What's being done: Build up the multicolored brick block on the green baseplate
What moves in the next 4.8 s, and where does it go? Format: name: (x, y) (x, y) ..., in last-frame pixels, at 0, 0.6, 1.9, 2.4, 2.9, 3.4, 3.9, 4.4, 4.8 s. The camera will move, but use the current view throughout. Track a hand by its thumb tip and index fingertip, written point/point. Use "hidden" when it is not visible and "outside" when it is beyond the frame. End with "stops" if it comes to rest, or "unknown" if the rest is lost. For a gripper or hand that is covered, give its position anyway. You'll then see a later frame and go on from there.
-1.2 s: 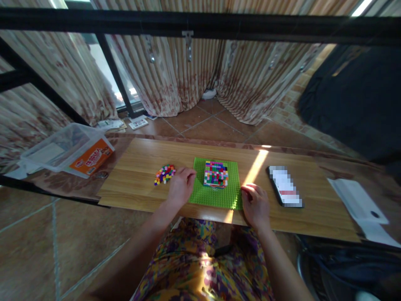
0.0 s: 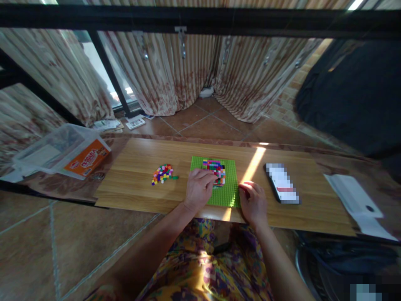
small pink brick: hidden hidden hidden hidden (153, 184) (159, 182) (210, 179) (218, 188) (222, 200)
left hand: (215, 179)/(220, 180) (213, 179)/(217, 180) (214, 179)/(216, 179) (168, 184)/(171, 181) (155, 186)/(157, 183) (160, 184)/(162, 183) (209, 180)/(213, 181) (216, 189)/(221, 189) (221, 202)/(221, 201)
right hand: (242, 189)/(239, 188) (241, 189)/(239, 188) (242, 189)/(238, 188) (242, 190)/(239, 188) (241, 189)/(239, 188) (241, 189)/(239, 188) (242, 190)/(239, 188) (247, 188)/(243, 184) (223, 205)/(220, 200)

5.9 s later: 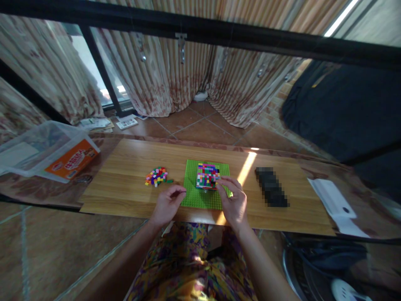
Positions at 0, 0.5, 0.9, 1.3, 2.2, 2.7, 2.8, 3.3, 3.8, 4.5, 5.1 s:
small purple brick: (185, 191) (186, 192) (187, 192) (187, 193) (188, 194) (194, 197) (200, 195) (217, 184) stops
right hand: (220, 185)/(217, 183) (212, 182)/(213, 180) (211, 182)/(212, 180) (214, 186)/(215, 181) (190, 199)/(186, 193) (197, 201)/(192, 197) (205, 199)/(200, 195) (220, 186)/(216, 183) (214, 183)/(215, 180) (216, 183)/(217, 181) (215, 183)/(218, 182)

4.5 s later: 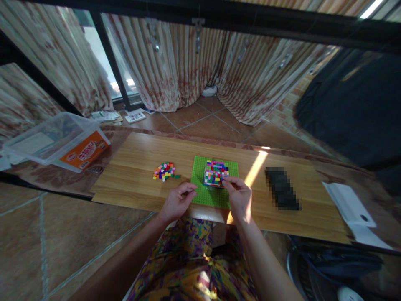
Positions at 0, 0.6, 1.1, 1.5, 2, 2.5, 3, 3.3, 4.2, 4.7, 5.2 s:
small dark green brick: (179, 176) (179, 176) (178, 177) (178, 176) (200, 183) (213, 191) (226, 182) (225, 180) (225, 176) (223, 176) hidden
small dark green brick: (176, 176) (176, 176) (175, 177) (175, 176) (197, 184) (209, 191) (194, 187) (193, 187) (193, 188) (195, 187) (207, 189)
left hand: (196, 194)/(197, 189) (194, 191)/(195, 187) (176, 179)/(178, 173) (177, 178)/(180, 176) (197, 186)/(200, 184) (208, 193)/(215, 187) (193, 189)/(196, 186) (193, 190)/(196, 188) (193, 191)/(197, 188) (196, 190)/(198, 187) (205, 191)/(208, 184)
right hand: (224, 181)/(225, 179) (224, 181)/(227, 180) (223, 179)/(227, 180) (221, 178)/(226, 179) (223, 189)/(222, 186) (215, 195)/(208, 188) (230, 184)/(225, 181) (226, 181)/(224, 181) (229, 177)/(227, 176) (223, 175)/(224, 178) (212, 194)/(208, 187)

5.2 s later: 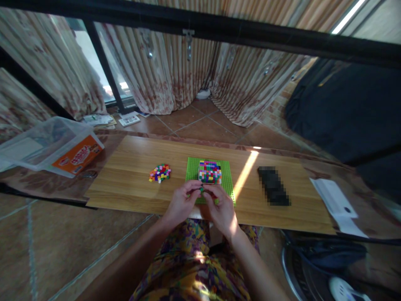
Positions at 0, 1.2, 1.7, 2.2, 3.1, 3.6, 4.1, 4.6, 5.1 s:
small dark green brick: (202, 189) (219, 179) stops
left hand: (200, 191)/(203, 184) (197, 192)/(199, 189) (197, 192)/(199, 189) (197, 192)/(199, 189) (197, 192)/(199, 189) (196, 192)/(198, 189) (197, 192)/(199, 189) (196, 191)/(199, 188) (207, 185)/(210, 172)
right hand: (207, 193)/(203, 187) (222, 181)/(221, 179) (222, 182)/(221, 179) (222, 180)/(221, 179) (220, 177)/(221, 180) stops

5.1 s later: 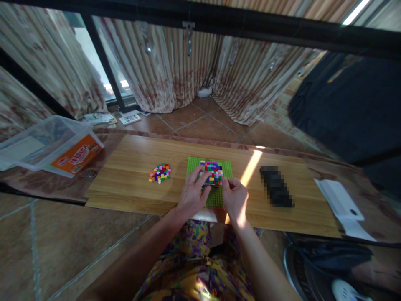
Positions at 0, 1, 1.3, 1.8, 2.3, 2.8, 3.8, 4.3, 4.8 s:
pile of small multicolored bricks: (160, 173) (160, 173) (160, 173) (160, 173) (161, 171) (168, 171) (182, 179) stops
left hand: (208, 186)/(211, 173) (205, 187)/(212, 174) (204, 187)/(212, 173) (203, 186)/(210, 173) (161, 174)/(159, 165) (172, 171)/(173, 166) (183, 177)/(188, 175) stops
right hand: (224, 177)/(222, 183) (223, 178)/(221, 183) (221, 179)/(220, 182) (220, 178)/(221, 183) (249, 190)/(246, 192) (240, 194)/(240, 197) stops

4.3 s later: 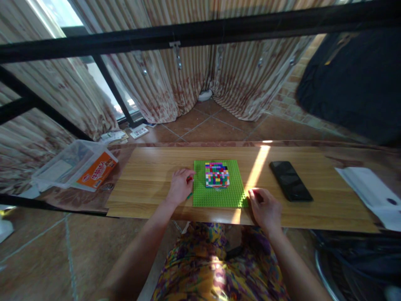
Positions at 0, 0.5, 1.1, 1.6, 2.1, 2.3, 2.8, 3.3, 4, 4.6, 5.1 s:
pile of small multicolored bricks: (189, 183) (190, 184) (180, 184) stops
small pale brick: hidden hidden hidden hidden (193, 184) (193, 185) (193, 187) (235, 184) (229, 177) stops
left hand: (191, 181)/(196, 176) (190, 180)/(196, 177) (186, 193)/(181, 176) (197, 194)/(191, 173) (189, 190)/(191, 180) (189, 190)/(192, 181) (189, 189)/(192, 189) (187, 187)/(190, 184) stops
right hand: (251, 192)/(250, 195) (251, 192)/(249, 195) (251, 192)/(250, 194) (219, 200)/(215, 198) (195, 185)/(195, 183) (194, 186)/(195, 188) (194, 188)/(193, 191) (234, 184)/(234, 185) (231, 180)/(229, 179) stops

